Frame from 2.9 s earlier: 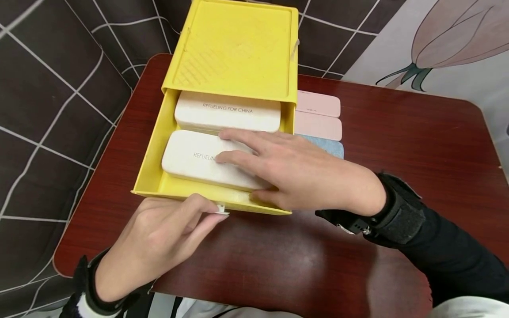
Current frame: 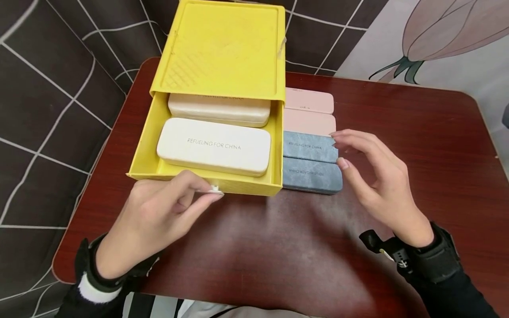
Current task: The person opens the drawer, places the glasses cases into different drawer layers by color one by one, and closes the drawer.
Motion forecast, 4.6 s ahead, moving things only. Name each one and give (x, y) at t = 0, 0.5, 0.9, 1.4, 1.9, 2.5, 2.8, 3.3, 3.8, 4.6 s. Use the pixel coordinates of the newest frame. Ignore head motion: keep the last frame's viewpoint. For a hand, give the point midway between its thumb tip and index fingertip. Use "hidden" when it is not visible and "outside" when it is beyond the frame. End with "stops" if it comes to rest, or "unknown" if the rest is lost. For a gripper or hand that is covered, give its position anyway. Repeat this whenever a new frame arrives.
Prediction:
yellow plastic drawer: (208, 177) (209, 173) (209, 169) (211, 166) (212, 161) (215, 154) (215, 150) (217, 140) (218, 132) (220, 125)
left hand: (215, 200) (215, 196) (215, 189) (214, 183) (215, 177) (216, 169) (216, 165) (219, 153) (221, 144) (223, 134)
right hand: (342, 147) (338, 151) (336, 155) (332, 160) (327, 170) (322, 179) stops

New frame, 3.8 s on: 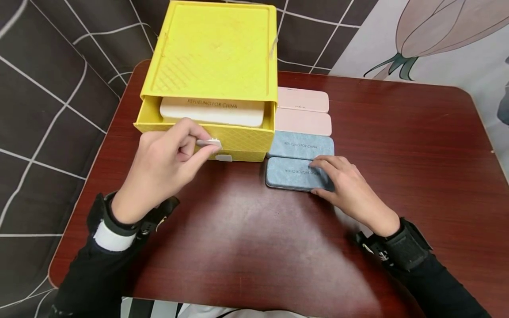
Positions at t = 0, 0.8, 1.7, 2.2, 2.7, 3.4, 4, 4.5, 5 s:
yellow plastic drawer: (212, 134) (213, 127) (214, 118) (215, 112) stops
left hand: (213, 146) (215, 136) (217, 125) (218, 119) (218, 116) (214, 136) (218, 141) stops

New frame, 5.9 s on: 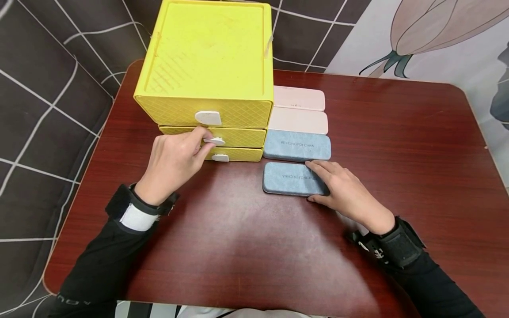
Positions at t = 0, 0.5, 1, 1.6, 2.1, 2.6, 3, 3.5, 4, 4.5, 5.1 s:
blue glasses case: (298, 178) (298, 178) (299, 178) (302, 171) (305, 165) (308, 159) (311, 154) (308, 152) (308, 149) stops
yellow plastic drawer: (216, 138) (215, 140) (214, 142) (213, 145) (212, 147) (212, 151) (212, 154) (211, 156) (210, 158) (209, 161) (209, 163)
left hand: (213, 141) (213, 144) (213, 148) (211, 154) (212, 159) (212, 167) (213, 173) (213, 179) (212, 185) (210, 191) (210, 197)
right hand: (312, 181) (312, 181) (314, 181) (319, 178) (322, 173) (326, 167) (330, 164) (329, 163) stops

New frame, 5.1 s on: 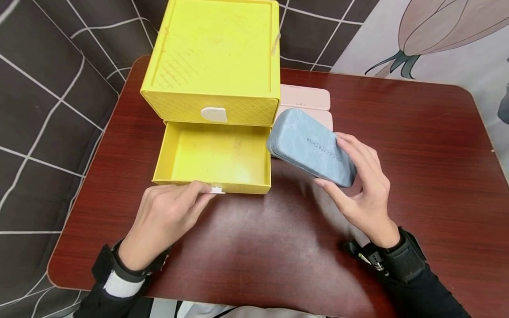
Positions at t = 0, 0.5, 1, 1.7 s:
blue glasses case: (312, 148) (311, 148) (304, 145) (287, 140)
left hand: (214, 195) (213, 201) (210, 209) (209, 216)
right hand: (333, 160) (332, 160) (327, 159) (310, 155)

